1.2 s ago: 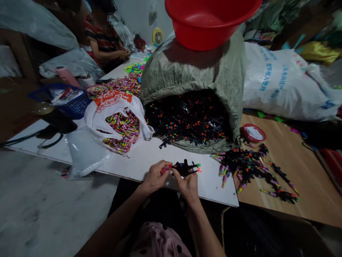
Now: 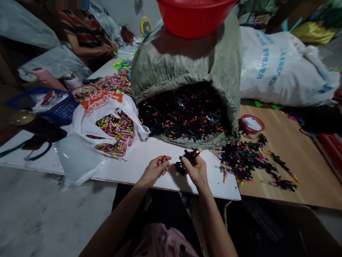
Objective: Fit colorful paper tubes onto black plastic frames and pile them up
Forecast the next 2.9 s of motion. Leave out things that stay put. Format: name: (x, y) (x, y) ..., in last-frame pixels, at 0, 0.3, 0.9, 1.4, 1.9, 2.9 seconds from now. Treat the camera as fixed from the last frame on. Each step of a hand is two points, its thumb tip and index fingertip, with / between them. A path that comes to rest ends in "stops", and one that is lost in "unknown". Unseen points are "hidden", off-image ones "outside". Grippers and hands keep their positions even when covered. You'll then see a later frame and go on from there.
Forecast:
handful of colorful paper tubes: (162, 161) (165, 165) (169, 175) (158, 152) (155, 150) (169, 158)
black plastic frames with bright tips: (188, 159) (185, 165) (187, 166) (183, 169) (183, 169) (188, 163)
left hand: (171, 162)/(171, 160) (171, 163)/(172, 158) (173, 176)/(175, 170) (159, 153)/(161, 148) (161, 147)/(161, 148) (171, 160)/(174, 155)
right hand: (178, 157)/(179, 156) (173, 166)/(175, 163) (174, 170)/(173, 170) (186, 140)/(188, 134) (177, 145)/(175, 142) (175, 161)/(177, 160)

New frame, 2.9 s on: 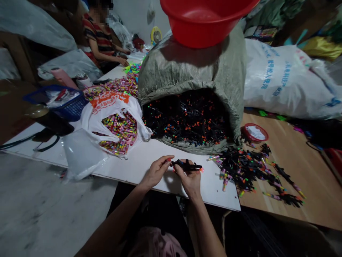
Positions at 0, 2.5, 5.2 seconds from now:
white plastic bag with orange print: (114, 123) (93, 120) (97, 71)
left hand: (170, 162)/(173, 157) (70, 121)/(68, 111) (125, 42)/(123, 48)
right hand: (174, 163)/(176, 163) (114, 140)/(125, 124) (131, 99)/(131, 98)

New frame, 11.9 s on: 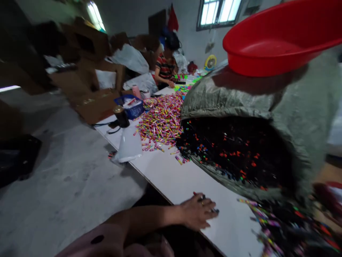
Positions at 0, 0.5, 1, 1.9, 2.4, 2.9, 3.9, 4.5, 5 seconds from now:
black plastic frames with bright tips: (209, 207) (182, 191) (189, 185) (189, 185) (189, 185) (189, 185) (213, 200) (197, 193) (209, 190)
single black plastic frame: hidden hidden hidden hidden hidden (188, 171) (214, 201) (197, 193) (207, 193)
handful of colorful paper tubes: hidden hidden hidden (185, 172) (168, 168) (174, 162) (190, 193) (180, 183) (186, 189)
left hand: (210, 227)/(216, 215) (177, 162)/(181, 162) (172, 152)/(174, 153) (185, 179)/(186, 175) (174, 164)/(174, 163) (183, 163)/(180, 165) (191, 198)/(196, 192) (185, 186)/(184, 183) (193, 191)/(194, 190)

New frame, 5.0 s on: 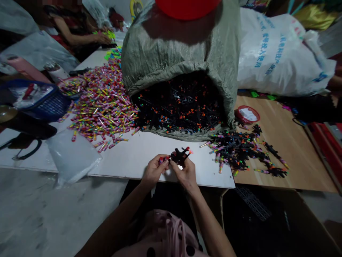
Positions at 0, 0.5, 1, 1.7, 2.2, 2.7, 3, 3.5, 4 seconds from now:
black plastic frames with bright tips: (180, 156) (190, 160) hidden hidden hidden hidden hidden hidden hidden
single black plastic frame: (180, 154) (188, 157) hidden hidden hidden hidden hidden hidden hidden
handful of colorful paper tubes: (162, 161) (169, 169) (154, 160) (165, 153) (170, 170) (167, 158) (169, 160) hidden hidden
black plastic frames with bright tips: hidden hidden hidden (180, 144) (179, 155) (199, 157) (189, 159) (189, 160) hidden
left hand: (169, 160)/(170, 157) (172, 168)/(173, 163) (164, 160)/(163, 153) (172, 153)/(169, 151) (179, 163)/(173, 162) (177, 161)/(174, 157) (173, 159)/(174, 156) (174, 165)/(177, 160) (138, 132)/(138, 127)

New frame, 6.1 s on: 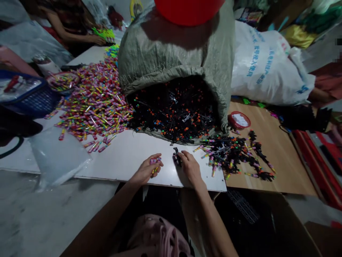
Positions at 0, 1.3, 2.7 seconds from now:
black plastic frames with bright tips: (177, 156) (182, 167) (177, 152)
handful of colorful paper tubes: (156, 165) (158, 165) (161, 160)
left hand: (162, 161)/(160, 155) (167, 164)/(166, 160) (167, 157)/(166, 155)
right hand: (183, 159)/(176, 154) (169, 165)/(171, 166) (174, 156)/(173, 156)

